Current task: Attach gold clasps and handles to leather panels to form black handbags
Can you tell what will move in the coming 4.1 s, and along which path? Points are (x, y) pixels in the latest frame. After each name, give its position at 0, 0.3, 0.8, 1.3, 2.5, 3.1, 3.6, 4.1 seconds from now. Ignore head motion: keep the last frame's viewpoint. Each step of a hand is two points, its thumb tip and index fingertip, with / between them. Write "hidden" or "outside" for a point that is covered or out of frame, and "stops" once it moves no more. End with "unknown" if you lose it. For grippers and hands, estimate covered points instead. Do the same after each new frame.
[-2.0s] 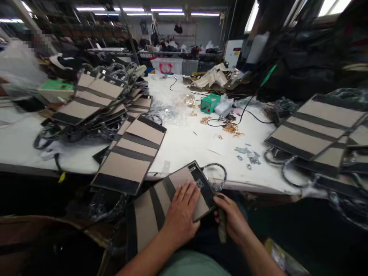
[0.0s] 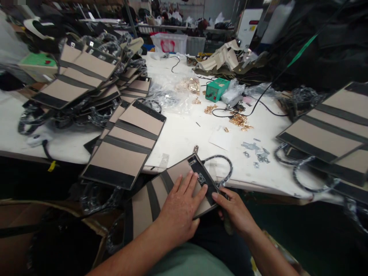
black and beige handbag panel with handles: (171, 201) (170, 201) (170, 201) (170, 202) (171, 200) (165, 204) stops
hand tool with tape-wrapped handle: (227, 219) (228, 222) (231, 219) (217, 173) (213, 166) (198, 189) (202, 176) (191, 197)
left hand: (200, 217)/(208, 186) (202, 216)/(208, 185) (201, 218)/(206, 184) (202, 218)/(206, 183) (203, 217)/(206, 184) (200, 212)/(201, 182) (201, 217)/(201, 184) (203, 210)/(203, 182)
right hand: (211, 191)/(211, 195) (213, 190)/(211, 196) (212, 193)/(215, 198) (220, 157)/(220, 171) (226, 148)/(225, 159) (188, 183)/(190, 192) (194, 171)/(200, 184) (181, 192)/(185, 200)

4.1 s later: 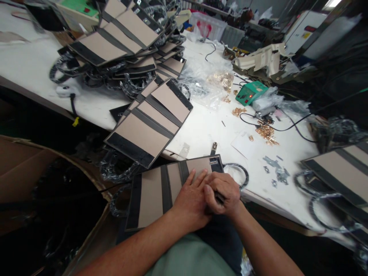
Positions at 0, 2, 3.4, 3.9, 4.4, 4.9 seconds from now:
black and beige handbag panel with handles: (178, 193) hidden (246, 205) (249, 202) (247, 207) (243, 209)
hand tool with tape-wrapped handle: (217, 196) hidden (256, 160) (238, 174) (227, 158) (230, 168)

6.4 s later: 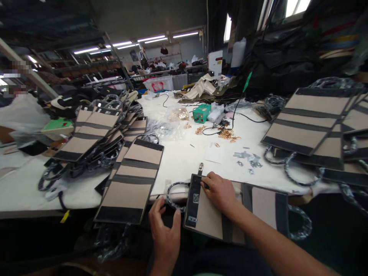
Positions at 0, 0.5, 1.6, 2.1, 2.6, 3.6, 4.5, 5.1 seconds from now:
black and beige handbag panel with handles: (237, 211) (231, 209) (224, 206) (226, 207) (223, 204) (223, 211) stops
hand tool with tape-wrapped handle: (221, 195) (220, 193) (219, 189) (220, 188) (218, 188) (215, 187) (214, 194) (212, 189)
small silver backing plate: hidden hidden hidden hidden (243, 151) (196, 178) (195, 181) (197, 181)
left hand: (178, 206)/(168, 195) (195, 190)/(197, 178) (188, 187)/(196, 178) (189, 186)/(196, 178) (192, 188)/(196, 178) (193, 188)/(195, 178) (192, 182)/(196, 179) (192, 182)/(196, 179)
right hand: (204, 183)/(203, 183) (203, 181)/(201, 181) (200, 190)/(198, 183) (201, 185)/(203, 183) (244, 153)/(243, 149) (199, 178)/(198, 178) (199, 181)/(198, 183) (201, 182)/(200, 180)

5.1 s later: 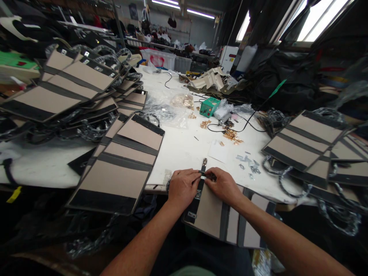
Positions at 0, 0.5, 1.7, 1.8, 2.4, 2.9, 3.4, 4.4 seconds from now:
hand tool with tape-wrapped handle: (219, 188) (220, 186) (232, 192) (233, 185) (223, 170) (220, 163) (222, 165) (209, 164)
left hand: (199, 178)/(203, 175) (199, 178)/(200, 168) (201, 175)/(199, 176) (201, 175)/(199, 176) (201, 175)/(199, 176) (202, 174)/(200, 175) (201, 175)/(200, 176) (202, 174)/(197, 176)
right hand: (207, 179)/(205, 177) (209, 180)/(207, 180) (211, 177)/(210, 177) (218, 167)/(217, 170) (231, 154)/(229, 167) (218, 151)/(217, 164) (217, 153)/(220, 169) (200, 157)/(206, 170)

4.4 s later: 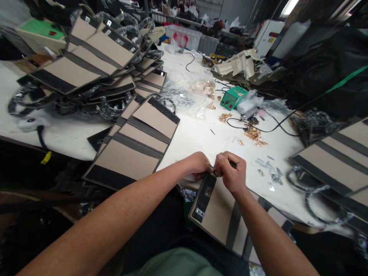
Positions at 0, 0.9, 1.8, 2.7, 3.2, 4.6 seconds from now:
black and beige handbag panel with handles: (239, 219) (241, 215) (241, 219) outside (204, 249) (211, 203)
hand tool with tape-wrapped handle: (227, 166) (237, 168) (247, 183) outside (211, 232) (231, 181)
left hand: (213, 172)/(208, 173) (211, 170)/(210, 173) (214, 170)/(209, 174) (210, 223)/(198, 178) (173, 195)/(178, 181) (196, 153)/(206, 145)
right hand: (217, 155)/(222, 171) (230, 154)/(232, 170) (231, 170)/(232, 179) (287, 265)/(266, 234) (193, 229)/(187, 201) (223, 155)/(227, 144)

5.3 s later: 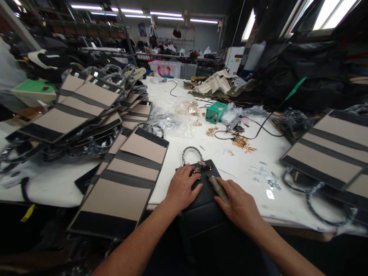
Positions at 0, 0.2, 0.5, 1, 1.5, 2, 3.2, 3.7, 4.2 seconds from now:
black and beige handbag panel with handles: (213, 224) (211, 223) (210, 223) (208, 221) (209, 223) (209, 223) (216, 234) (216, 235) (214, 226)
hand tool with tape-wrapped handle: (221, 192) (217, 188) (213, 185) (211, 183) (211, 185) (210, 184) stops
left hand: (201, 184)/(202, 176) (202, 188)/(201, 176) (202, 189)/(201, 176) (202, 187)/(201, 174) (202, 187)/(201, 175) (202, 187)/(201, 175) (206, 193)/(206, 185) (215, 213)/(209, 187) (213, 209)/(208, 185)
right hand: (218, 194)/(215, 179) (219, 189)/(213, 179) (212, 183)/(209, 174) (208, 181)/(205, 172) stops

